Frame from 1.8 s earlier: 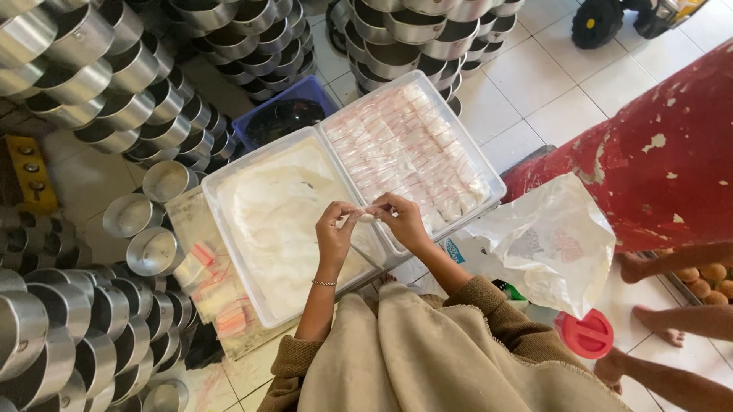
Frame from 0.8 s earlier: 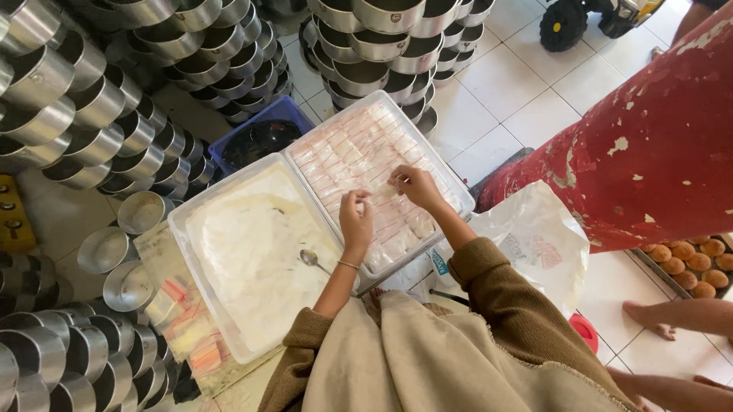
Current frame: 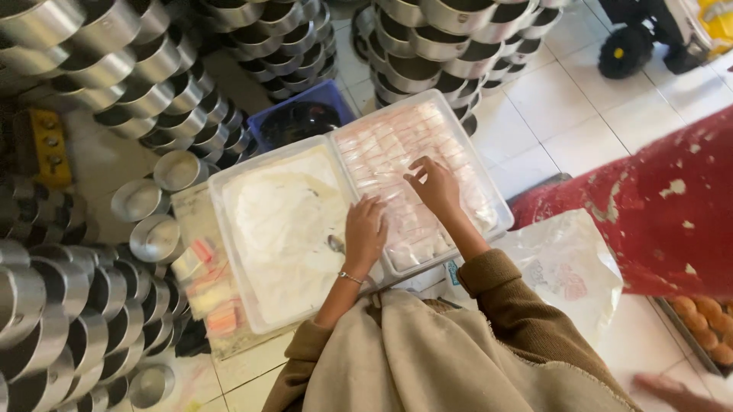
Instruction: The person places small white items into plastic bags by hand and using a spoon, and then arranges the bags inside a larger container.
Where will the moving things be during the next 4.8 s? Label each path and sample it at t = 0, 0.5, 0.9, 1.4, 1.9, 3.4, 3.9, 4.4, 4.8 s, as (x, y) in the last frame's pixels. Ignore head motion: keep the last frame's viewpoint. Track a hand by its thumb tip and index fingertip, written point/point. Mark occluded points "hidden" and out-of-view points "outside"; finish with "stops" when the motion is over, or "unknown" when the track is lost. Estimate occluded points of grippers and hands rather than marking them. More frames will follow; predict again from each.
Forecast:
small clear zip bag: hidden hidden hidden hidden (216, 269) (302, 252) (306, 248) stops
left hand: (385, 216)/(384, 203) (238, 260)/(237, 252) (212, 304)/(209, 298) (222, 301)/(221, 299) (223, 283)/(223, 278) (306, 247)/(301, 259) (301, 242)/(306, 251) (312, 249)/(303, 257) (309, 244)/(306, 241)
right hand: (406, 179)/(415, 170) (283, 237)/(276, 238) (236, 271)/(222, 268) (235, 257)/(232, 254) (223, 269)/(220, 261) (309, 250)/(310, 243) (306, 246)/(313, 240) (316, 239)/(321, 235) (312, 246)/(316, 241)

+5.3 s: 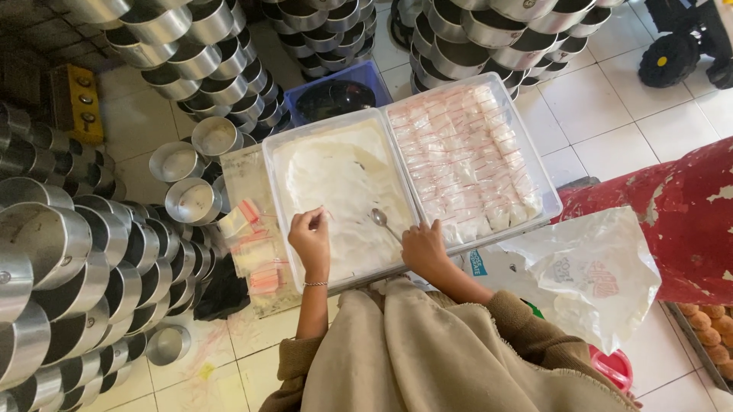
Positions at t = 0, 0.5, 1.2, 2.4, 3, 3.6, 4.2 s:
metal spoon: (392, 232) (379, 211) (338, 161) (356, 181) (334, 191) (313, 202) (337, 164)
small clear zip bag: (324, 215) (298, 229) (298, 234) (320, 210) (328, 204) (323, 209) (318, 206)
left hand: (324, 212)/(321, 208) (297, 227)/(295, 222) (293, 229)/(290, 231) (314, 204)/(311, 205) (322, 195)/(319, 198) (331, 199)/(323, 197) (312, 200)/(310, 197)
right hand: (403, 253)/(411, 241) (394, 205)/(391, 201) (357, 151)/(351, 159) (388, 152)/(377, 168) (340, 168)/(342, 176) (328, 195)/(320, 193) (348, 159)/(344, 158)

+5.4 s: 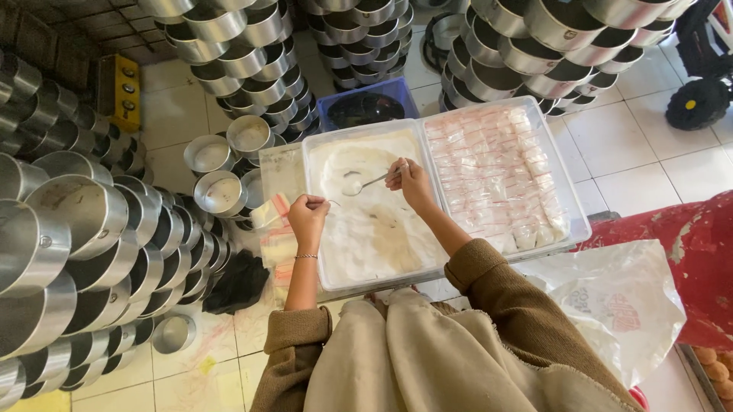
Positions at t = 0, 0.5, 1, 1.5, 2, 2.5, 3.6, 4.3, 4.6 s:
metal spoon: (372, 182) (369, 180) (341, 191) (350, 181) (412, 235) (419, 243) stops
small clear zip bag: (332, 205) (339, 201) (340, 201) (342, 203) (332, 195) (355, 198) (376, 204) (379, 195) (384, 199)
left hand: (326, 203)/(322, 201) (333, 196)/(330, 198) (334, 194)/(333, 194) (335, 193)/(336, 192) (328, 191)/(328, 188) (348, 193)/(347, 190) (374, 203)/(374, 194) (370, 190)/(369, 191) (376, 189)/(375, 190)
right hand: (404, 157)/(394, 171) (400, 152)/(390, 166) (345, 182)/(344, 182) (356, 183)/(352, 182) (425, 263)/(412, 257) (401, 229)/(400, 212) (378, 190)/(377, 187) (384, 185)/(385, 186) (390, 185)/(391, 188)

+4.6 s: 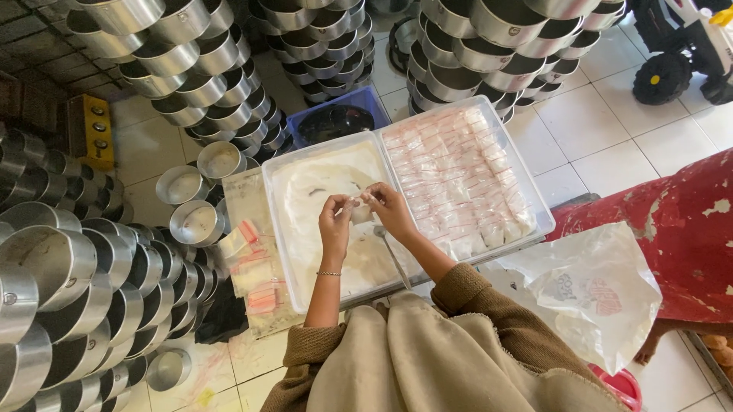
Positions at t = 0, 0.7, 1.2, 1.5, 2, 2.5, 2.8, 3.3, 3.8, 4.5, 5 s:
small clear zip bag: (360, 209) (392, 209) (425, 200) (453, 187) (463, 195) (463, 200) (457, 195) hidden hidden hidden hidden
left hand: (351, 200)/(351, 201) (382, 198)/(383, 198) (419, 193)/(418, 194) (441, 179)/(441, 178) (454, 187)/(452, 184) (463, 214)/(460, 199) (445, 203)/(440, 192) (318, 218)/(315, 210) (249, 286)/(248, 285) (274, 281)/(270, 282) (269, 265)/(269, 267)
right hand: (364, 195)/(366, 197) (392, 198)/(397, 198) (429, 195)/(431, 194) (465, 184)/(463, 182) (474, 191)/(475, 189) (468, 200)/(473, 183) (464, 189)/(477, 167) (343, 225)/(335, 201) (275, 265)/(264, 266) (279, 266)/(279, 265) (262, 259)/(257, 252)

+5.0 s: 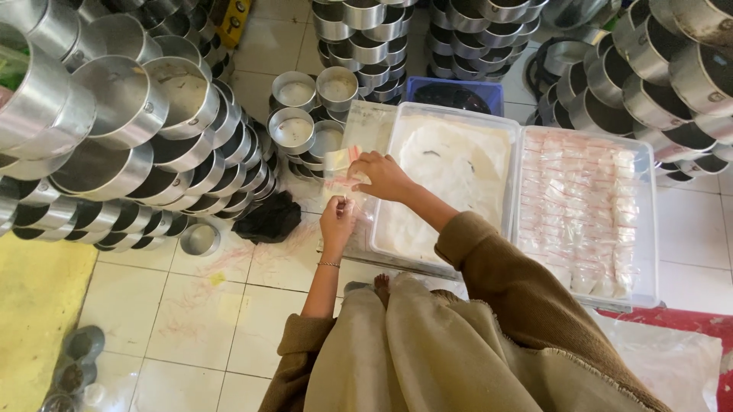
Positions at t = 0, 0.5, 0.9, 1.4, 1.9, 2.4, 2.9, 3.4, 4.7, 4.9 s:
metal spoon: hidden hidden hidden hidden hidden (534, 227) (538, 213) (562, 180) (524, 172) (525, 166)
small clear zip bag: (348, 204) (404, 196) (442, 204) (460, 209) (462, 202) (447, 196) (424, 193) (412, 200) (422, 183) (426, 182)
left hand: (351, 201)/(348, 202) (404, 190)/(405, 200) (443, 198)/(442, 206) (460, 206)/(456, 215) (459, 201)/(453, 194) (444, 190)/(440, 190) (424, 190)/(418, 189) (412, 195)/(404, 197) (421, 178)/(415, 178) (424, 177)/(419, 176)
right hand: (357, 191)/(355, 182) (415, 197)/(413, 194) (448, 208)/(452, 201) (466, 209)/(465, 208) (469, 206)/(473, 204) (475, 252)/(492, 238) (495, 237)/(490, 230) (522, 207)/(516, 194) (515, 183)/(495, 185) (505, 174)/(486, 181)

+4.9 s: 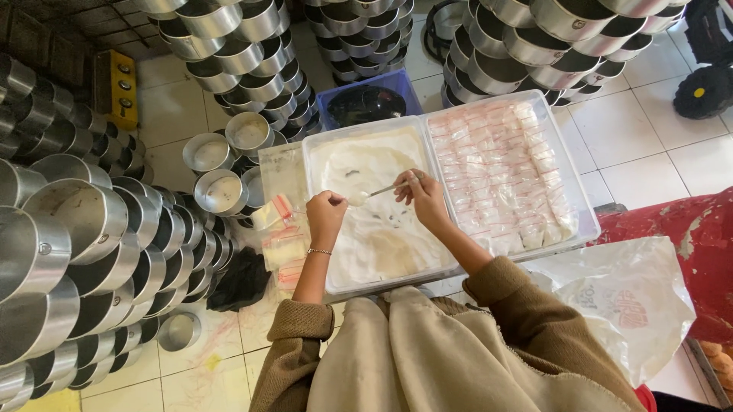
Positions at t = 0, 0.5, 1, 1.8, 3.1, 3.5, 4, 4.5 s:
metal spoon: (380, 191) (360, 188) (378, 178) (400, 166) (368, 170) (379, 191) (393, 216) (406, 240)
small clear zip bag: (349, 203) (352, 200) (348, 204) (334, 200) (341, 189) (338, 187) (330, 189) (351, 195)
left hand: (346, 199)/(341, 199) (348, 194)/(343, 195) (350, 194)/(344, 200) (329, 197)/(326, 197) (335, 183)/(332, 186) (336, 179)/(332, 183) (335, 185)/(330, 186) (349, 188)/(342, 188)
right hand: (412, 172)/(399, 184) (367, 177)/(366, 182) (358, 202)/(359, 197) (419, 159)/(411, 163) (392, 144)/(383, 160) (345, 181)/(342, 175) (379, 201)/(379, 200) (414, 290)/(410, 270)

